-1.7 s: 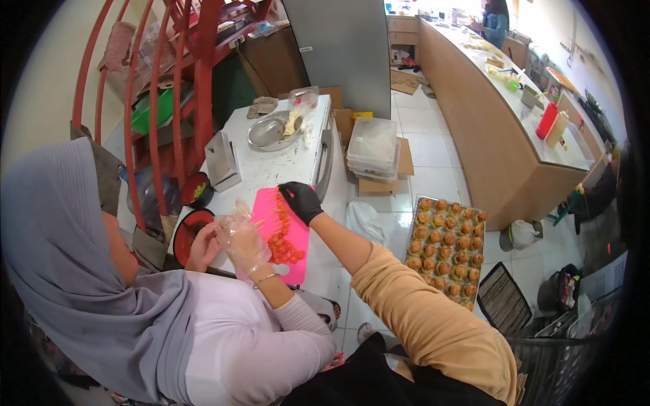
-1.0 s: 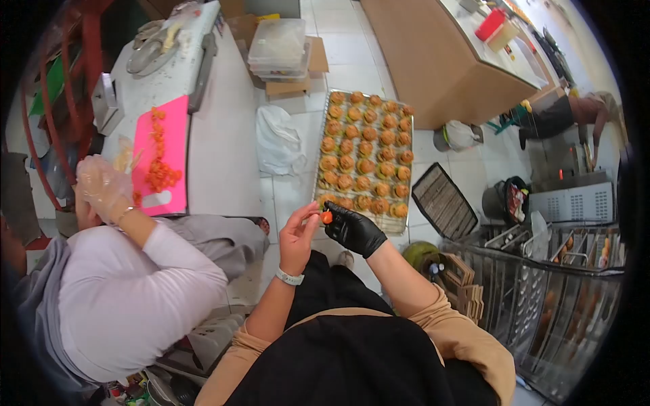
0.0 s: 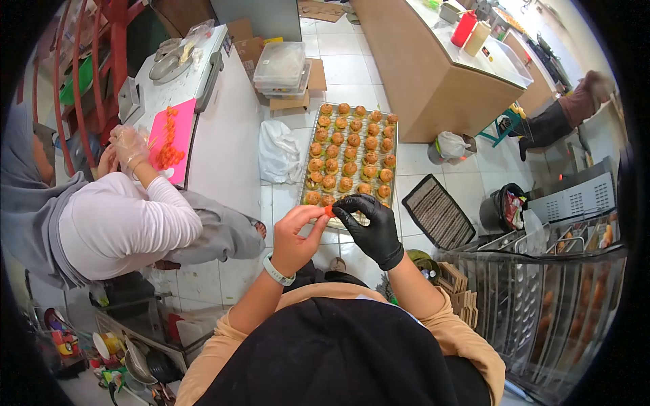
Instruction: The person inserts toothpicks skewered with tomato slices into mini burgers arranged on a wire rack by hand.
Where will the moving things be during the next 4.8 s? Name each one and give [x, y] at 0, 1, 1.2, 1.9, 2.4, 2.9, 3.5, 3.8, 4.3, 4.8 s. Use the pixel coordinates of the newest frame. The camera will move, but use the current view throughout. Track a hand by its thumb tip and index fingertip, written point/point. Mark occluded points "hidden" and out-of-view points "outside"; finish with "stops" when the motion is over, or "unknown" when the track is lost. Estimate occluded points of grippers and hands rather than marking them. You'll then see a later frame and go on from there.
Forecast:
toothpick with tomato slice: [330, 211] [335, 197] [335, 191] [311, 192] [308, 194] stops
left hand: [326, 218]/[324, 212] [305, 210]/[300, 199] [312, 204]/[308, 190] [310, 203]/[306, 191] [309, 202]/[305, 190] [309, 205]/[302, 191] [309, 206]/[302, 191] [309, 206]/[303, 191] [309, 208]/[298, 189] [280, 263]/[268, 256]
right hand: [338, 214]/[339, 205] [339, 200]/[339, 200] [339, 193]/[339, 192] [314, 194]/[314, 189] [312, 197]/[311, 191] [311, 199]/[310, 193] [308, 199]/[307, 194] [309, 200]/[308, 195] [328, 195]/[328, 189] [272, 131]/[273, 125]

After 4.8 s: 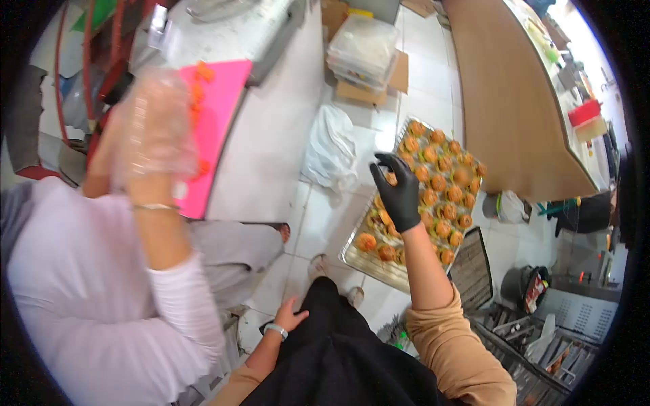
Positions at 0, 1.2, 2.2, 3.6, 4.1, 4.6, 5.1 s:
toothpick with tomato slice: hidden [383, 250] [398, 252] [387, 251] stops
left hand: [309, 313]/[295, 296] [378, 252]/[381, 245] [389, 260]/[390, 247] [385, 260]/[388, 248] [342, 296]/[337, 277] [309, 301]/[302, 286] [305, 288]/[297, 275]
right hand: [375, 169]/[378, 159] [395, 258]/[394, 251] [400, 257]/[403, 253] [390, 258]/[390, 252] [422, 224]/[423, 215] [210, 105]/[212, 97] [216, 87]/[220, 86]

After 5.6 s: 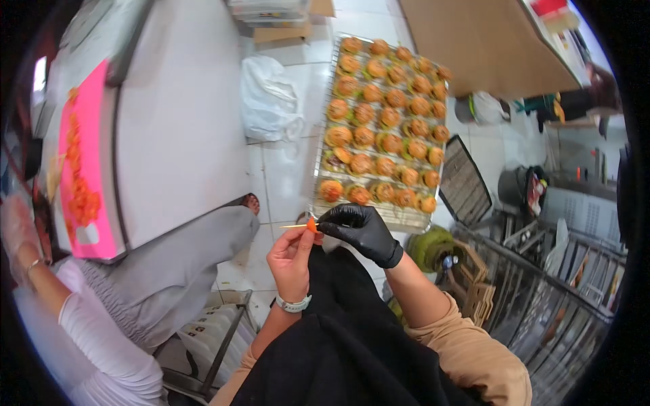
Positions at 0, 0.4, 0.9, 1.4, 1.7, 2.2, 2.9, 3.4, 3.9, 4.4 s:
toothpick with tomato slice: [310, 225] [389, 239] [429, 210] [418, 205] [406, 194] [396, 193] [390, 195] [383, 199] stops
toothpick with tomato slice: hidden hidden hidden hidden hidden hidden hidden hidden [75, 134] [250, 217]
left hand: [310, 236]/[306, 221] [388, 243]/[391, 235] [387, 211]/[392, 184] [381, 207]/[390, 184] [386, 205]/[389, 184] [385, 204]/[387, 186] [382, 206]/[386, 187] [334, 256]/[320, 233] [277, 276]/[260, 261] [255, 230]/[256, 216]
right hand: [324, 229]/[320, 222] [401, 243]/[398, 237] [434, 215]/[433, 210] [424, 209]/[424, 205] [409, 198]/[410, 195] [399, 197]/[400, 194] [396, 201]/[394, 194] [341, 134]/[341, 119] [78, 135]/[82, 127] [262, 214]/[262, 206]

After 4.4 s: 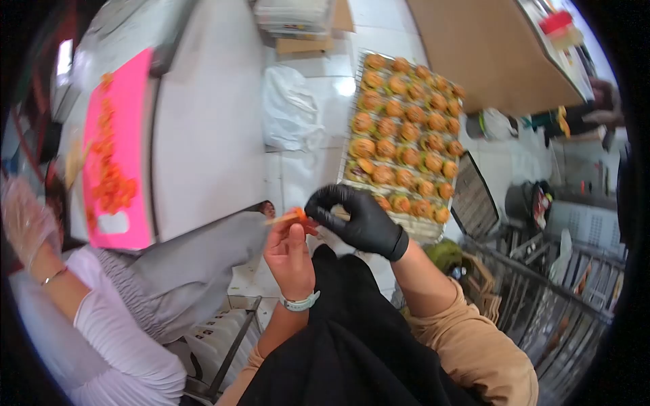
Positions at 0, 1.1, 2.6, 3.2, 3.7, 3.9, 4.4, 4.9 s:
toothpick with tomato slice: [298, 214] [438, 210] hidden hidden hidden hidden hidden [461, 205]
toothpick with tomato slice: hidden hidden hidden hidden hidden [109, 110] [212, 156] [431, 210]
left hand: [302, 226]/[301, 214] [426, 216]/[427, 205] [350, 262]/[339, 247] [294, 256]/[281, 245] [310, 227]/[301, 219] [308, 247]/[301, 242] [236, 208]/[231, 193] [427, 212]/[429, 206]
right hand: [312, 211]/[310, 204] [442, 214]/[446, 212] [385, 127]/[387, 111] [111, 99]/[116, 94] [129, 93]/[132, 82] [116, 102]/[119, 93] [229, 153]/[227, 143] [438, 219]/[438, 210]

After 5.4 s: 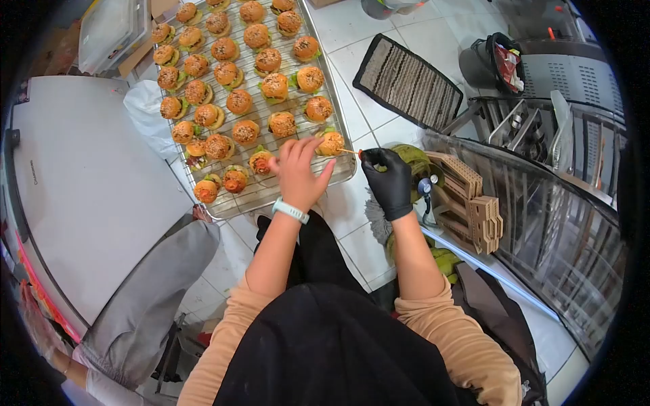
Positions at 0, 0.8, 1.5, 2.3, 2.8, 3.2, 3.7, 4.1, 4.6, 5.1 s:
toothpick with tomato slice: [359, 153] [341, 144] [334, 143] hidden hidden [176, 182] stops
toothpick with tomato slice: hidden hidden hidden hidden [22, 271] [127, 176] [189, 149] [195, 144] [187, 152] [179, 163]
mini burger top bun: [196, 147] [196, 147] [196, 147] [196, 147] [196, 147] [196, 147] [193, 148] [193, 149] [189, 158] [185, 163]
left hand: [332, 162]/[321, 142] [332, 154]/[327, 136] [330, 155]/[326, 133] [182, 285]/[167, 280] [165, 286]/[154, 281] [163, 227]/[156, 222] [197, 157]/[179, 151] [197, 155]/[181, 148] [195, 171]/[179, 157] [194, 175]/[180, 160]
right hand: [365, 158]/[366, 154] [344, 147]/[349, 147] [339, 151]/[339, 141] [28, 287]/[24, 283] [22, 272]/[21, 267] [128, 178]/[133, 169] [188, 143]/[193, 138] [197, 142]/[202, 137] [190, 155]/[193, 148] [182, 167]/[184, 160]

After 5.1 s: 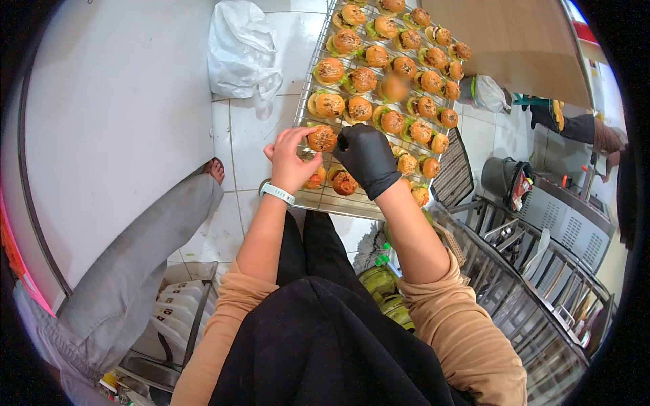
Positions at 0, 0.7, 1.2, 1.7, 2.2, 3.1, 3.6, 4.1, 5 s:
toothpick with tomato slice: [336, 142] [326, 143] [322, 141] [322, 141] [322, 141] [322, 141] [322, 141] [322, 141] hidden
toothpick with tomato slice: hidden hidden hidden hidden hidden hidden [200, 192] [389, 186] [373, 147]
left hand: [319, 156]/[315, 132] [317, 156]/[313, 132] [316, 156]/[312, 132] [316, 163]/[303, 132] [238, 222]/[213, 203] [151, 237]/[136, 217] [175, 214]/[181, 185] [382, 189]/[391, 180] [353, 157]/[352, 134]
right hand: [337, 148]/[342, 143] [328, 149]/[334, 146] [323, 148]/[328, 146] [340, 142]/[338, 127] unknown

